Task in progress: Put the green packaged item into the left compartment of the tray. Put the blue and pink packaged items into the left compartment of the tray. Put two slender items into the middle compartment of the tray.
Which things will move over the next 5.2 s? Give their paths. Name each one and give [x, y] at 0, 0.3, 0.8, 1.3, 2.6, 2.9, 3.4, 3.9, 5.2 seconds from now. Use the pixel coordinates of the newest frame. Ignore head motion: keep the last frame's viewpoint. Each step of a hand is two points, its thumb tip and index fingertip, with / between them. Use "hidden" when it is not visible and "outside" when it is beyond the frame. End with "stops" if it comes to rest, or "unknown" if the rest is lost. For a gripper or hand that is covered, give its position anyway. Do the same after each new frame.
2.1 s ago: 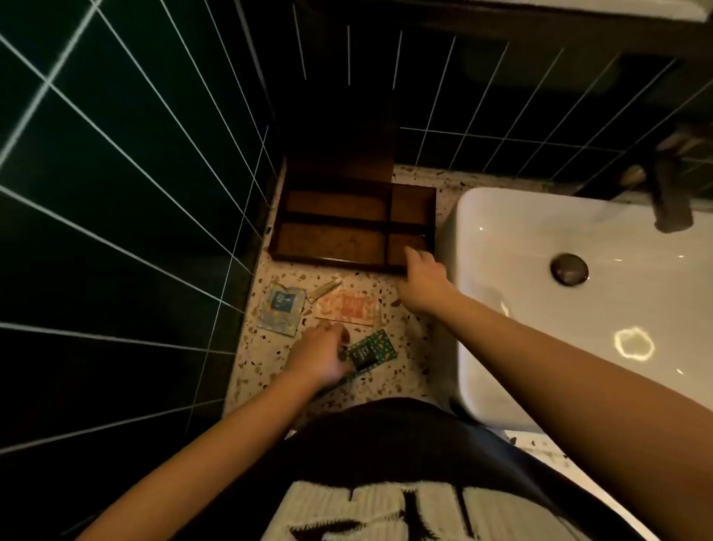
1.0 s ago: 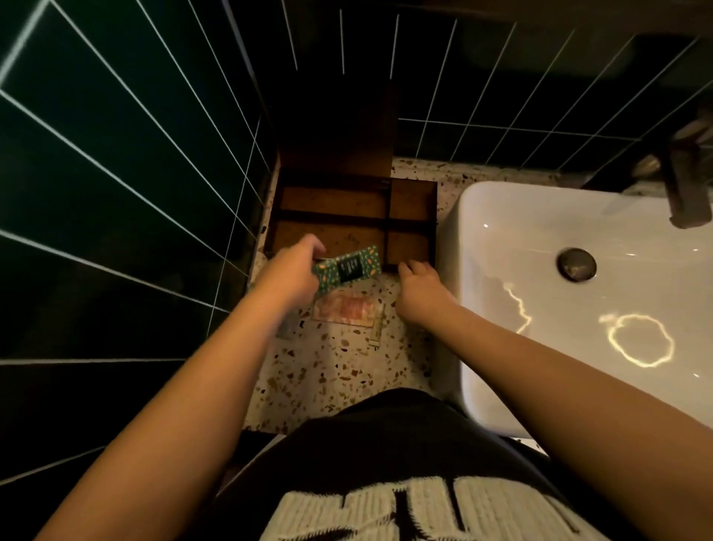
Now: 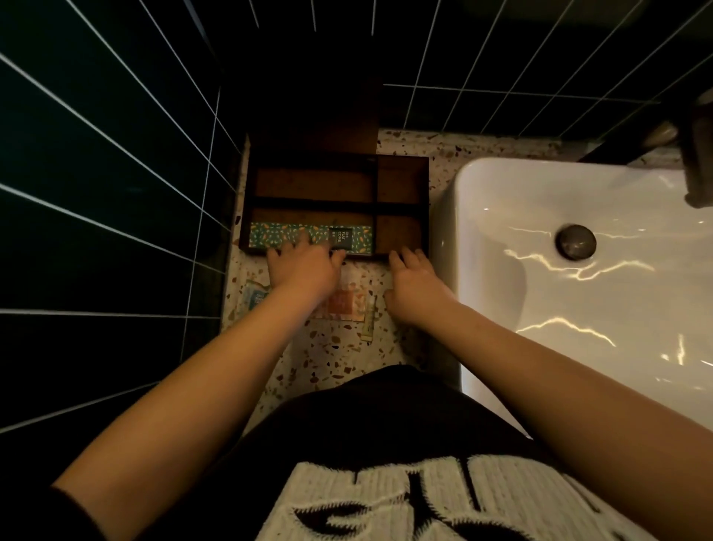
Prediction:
green patterned packet: [311, 235] [312, 224] [312, 222] stops
blue square sachet: [255, 298] [255, 298] [261, 300] [267, 302] [269, 230] [273, 219] [283, 226] [277, 217] [271, 223]
pink patterned sachet: [340, 305] [340, 305] [340, 305] [317, 304] [332, 220] [315, 216] [310, 235] [314, 235] [331, 239]
small slender cream tube: [312, 278] [312, 278] [312, 278] [312, 278] [312, 278] [312, 278] [312, 278] [312, 278] [329, 290]
small slender cream tube: [369, 319] [369, 319] [369, 319] [369, 319] [369, 319] [369, 319] [369, 319] [369, 319] [362, 339]
left hand: [339, 249]/[327, 244] [340, 241]/[330, 225] [304, 240]/[297, 229] [283, 314]/[250, 285] [257, 229]/[255, 215] [268, 225]/[258, 184] [278, 230]/[280, 209] [284, 235]/[285, 213] [321, 296]/[318, 287]
right hand: [387, 290]/[394, 247] [386, 290]/[394, 247] [386, 286]/[390, 248] [338, 310]/[326, 282] [342, 224]/[343, 223] [331, 213]/[327, 205] [328, 233]/[322, 214] [337, 243]/[330, 242] [381, 333]/[369, 315]

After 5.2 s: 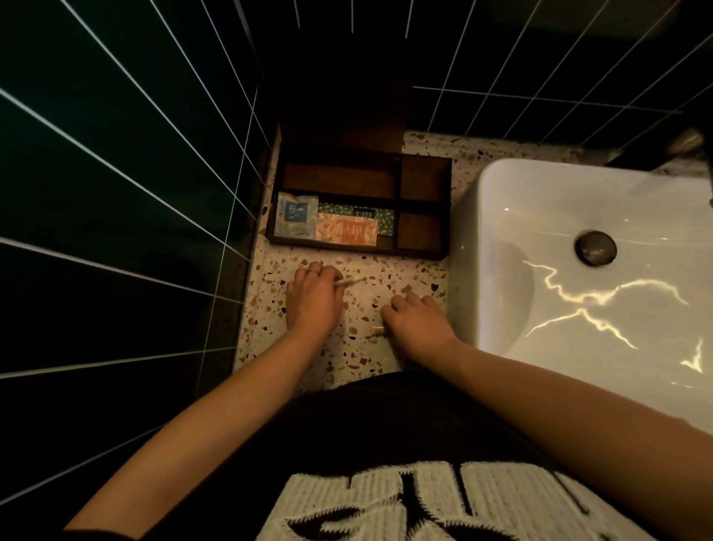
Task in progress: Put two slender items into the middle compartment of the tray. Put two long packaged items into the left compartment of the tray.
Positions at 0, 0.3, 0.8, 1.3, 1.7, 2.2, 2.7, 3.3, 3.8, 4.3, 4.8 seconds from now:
small slender cream tube: [349, 282] [339, 283] [349, 228] [367, 208] [379, 227] stops
small slender cream tube: [380, 330] [383, 317] [402, 233] [393, 210] [390, 229] stops
left hand: [341, 287]/[338, 279] [338, 287]/[336, 282] [362, 231]/[357, 231] [372, 205]/[374, 209] [379, 220]/[377, 204] [369, 217]/[368, 212] [461, 266]/[463, 264] outside outside outside outside
right hand: [398, 326]/[387, 309] [388, 322]/[391, 312] [397, 245]/[397, 211] [400, 183]/[393, 181] [397, 209]/[391, 202] [402, 205]/[397, 195] [506, 281]/[501, 274] outside outside outside outside

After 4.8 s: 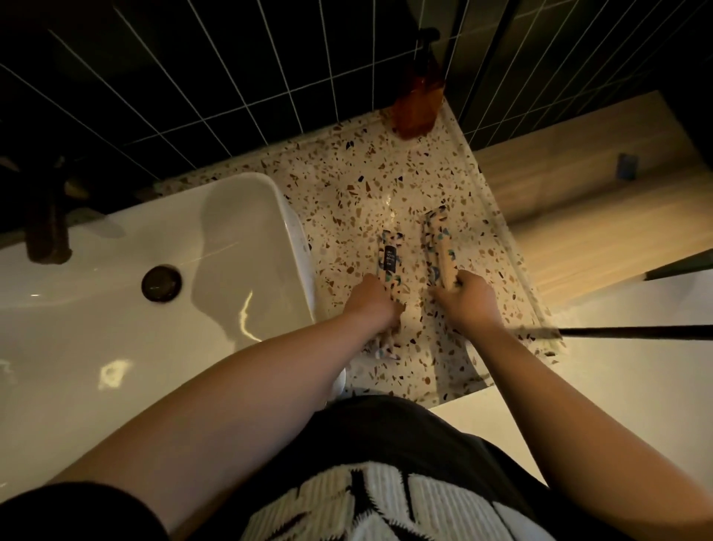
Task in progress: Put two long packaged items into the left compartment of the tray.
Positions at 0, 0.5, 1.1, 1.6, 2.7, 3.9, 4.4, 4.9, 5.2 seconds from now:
long peach packet with blue leaf pattern: [389, 293] [280, 315] outside outside outside outside stops
long peach packet with blue leaf pattern: [443, 268] [352, 272] outside outside outside outside outside outside outside
left hand: [399, 301]/[379, 289] [282, 298]/[283, 296] outside outside outside outside outside outside outside
right hand: [432, 286]/[448, 294] [346, 282]/[359, 293] outside outside outside outside outside outside outside

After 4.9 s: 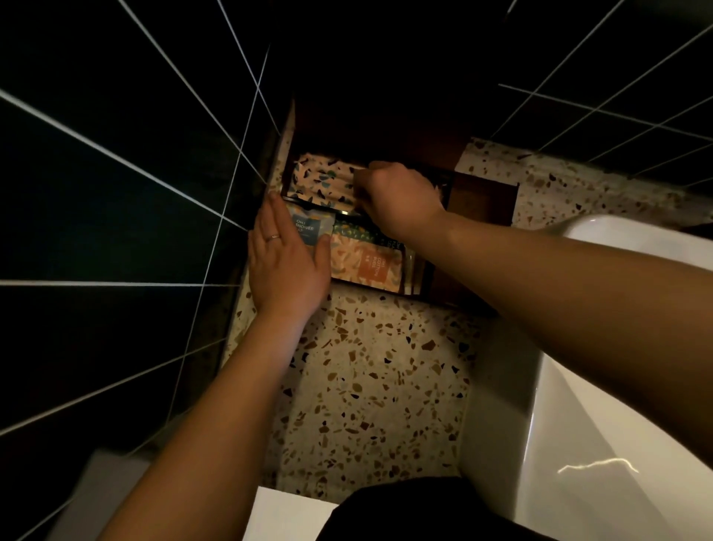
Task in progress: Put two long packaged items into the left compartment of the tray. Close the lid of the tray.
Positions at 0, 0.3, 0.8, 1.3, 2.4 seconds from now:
long peach packet with blue leaf pattern: [351, 187] [353, 187] [375, 199] [375, 199] hidden
dark wooden tray lid: [387, 100] [387, 100] [390, 96] [386, 98] [362, 224]
left hand: [323, 232]/[269, 192] [325, 229]/[270, 191] [325, 143]/[287, 105] [293, 96]/[286, 86] [306, 251]/[272, 214]
right hand: [366, 197]/[364, 190] [365, 197]/[365, 187] [446, 172]/[473, 144] [463, 169]/[474, 136] [435, 259]/[432, 265]

